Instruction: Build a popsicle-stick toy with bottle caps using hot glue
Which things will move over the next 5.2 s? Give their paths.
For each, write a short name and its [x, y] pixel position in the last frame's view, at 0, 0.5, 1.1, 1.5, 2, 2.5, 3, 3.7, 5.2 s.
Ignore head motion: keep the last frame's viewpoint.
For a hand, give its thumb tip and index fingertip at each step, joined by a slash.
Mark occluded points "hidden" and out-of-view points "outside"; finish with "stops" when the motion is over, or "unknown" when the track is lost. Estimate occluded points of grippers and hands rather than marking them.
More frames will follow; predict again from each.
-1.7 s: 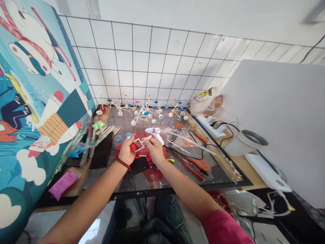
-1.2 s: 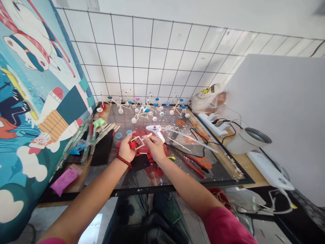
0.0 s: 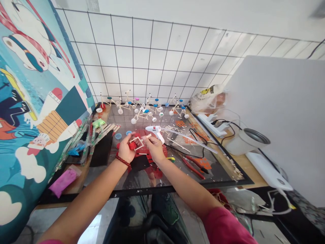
popsicle-stick fork frame with red bottle-cap wheel: [137, 143] [137, 143] [137, 143] [137, 143] [138, 143] [137, 143] [138, 143] [138, 143] [140, 136]
left hand: [131, 134]/[134, 134] [131, 134]/[134, 134] [131, 134]/[134, 134] [131, 135]/[135, 134] [131, 135]/[134, 134] [130, 134]/[134, 134] [131, 135]/[134, 134] [131, 134]/[134, 134] [144, 143]/[135, 131]

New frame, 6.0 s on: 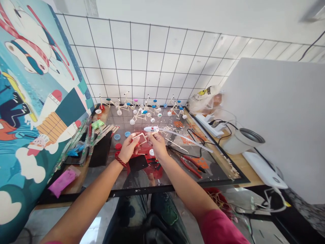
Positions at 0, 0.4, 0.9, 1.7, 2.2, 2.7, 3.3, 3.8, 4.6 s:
left hand: [140, 137]/[141, 135] [137, 134]/[142, 138] [135, 133]/[141, 139] [136, 135]/[142, 138] [136, 135]/[141, 140] [131, 132]/[137, 134] [138, 137]/[137, 131] [128, 131]/[136, 135] [130, 132]/[138, 135]
right hand: [148, 133]/[147, 138] [148, 133]/[149, 141] [146, 135]/[145, 139] [144, 136]/[143, 138] [143, 137]/[141, 139] unknown

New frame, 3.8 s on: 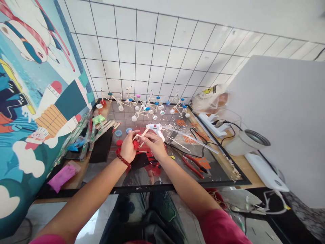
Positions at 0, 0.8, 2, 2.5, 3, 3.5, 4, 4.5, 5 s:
popsicle-stick fork frame with red bottle-cap wheel: [139, 139] [141, 140] [136, 136] [132, 136] [128, 131] [137, 134] [140, 130] [136, 135] [136, 136]
left hand: [130, 128]/[139, 132] [132, 129]/[141, 132] [123, 129]/[133, 130] [121, 127]/[132, 127] [114, 125]/[125, 125] [126, 127]/[135, 127] [133, 128]/[136, 127] [126, 130]/[133, 129] [125, 130]/[129, 127]
right hand: [142, 138]/[140, 138] [143, 137]/[142, 141] [145, 141]/[137, 138] [138, 150]/[140, 128] [160, 131]/[161, 130] [134, 145]/[139, 138] [140, 140]/[142, 132] [135, 147]/[136, 140] [136, 147]/[136, 140]

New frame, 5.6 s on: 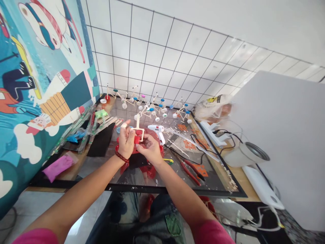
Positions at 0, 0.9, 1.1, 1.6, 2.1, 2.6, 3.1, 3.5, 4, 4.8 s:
popsicle-stick fork frame with red bottle-cap wheel: [138, 134] [141, 140] [141, 139] [138, 135] [138, 136] [143, 130] [142, 128] [143, 128] [144, 128] [145, 130]
left hand: [132, 128]/[131, 122] [130, 126]/[140, 131] [130, 126]/[140, 131] [129, 125]/[138, 131] [128, 127]/[137, 134] [126, 123]/[136, 128] [141, 131]/[137, 131] [143, 133]/[139, 132] [143, 133]/[140, 132] [141, 130]/[140, 128]
right hand: [136, 145]/[139, 138] [133, 148]/[136, 140] [134, 146]/[137, 138] [137, 145]/[140, 131] [136, 147]/[139, 134] [141, 140]/[149, 127] [142, 140]/[148, 126] [145, 139]/[149, 128] [145, 139]/[150, 128] [141, 140]/[150, 127]

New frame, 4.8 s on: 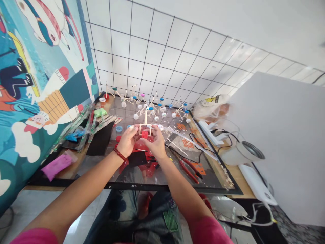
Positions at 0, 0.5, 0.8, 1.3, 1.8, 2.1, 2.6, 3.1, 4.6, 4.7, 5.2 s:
left hand: [141, 129]/[140, 127] [143, 134]/[141, 128] [146, 137]/[141, 127] [137, 128]/[141, 128] [141, 130]/[143, 130] [145, 137]/[143, 127] [146, 137]/[141, 126] [146, 137]/[141, 126] [143, 131]/[144, 128] stops
right hand: [141, 139]/[150, 126] [142, 138]/[151, 124] [143, 138]/[153, 124] [146, 136]/[150, 127] [143, 138]/[144, 130] [145, 140]/[144, 132] [148, 137]/[144, 132] [148, 137]/[144, 132] [144, 139]/[144, 131] stops

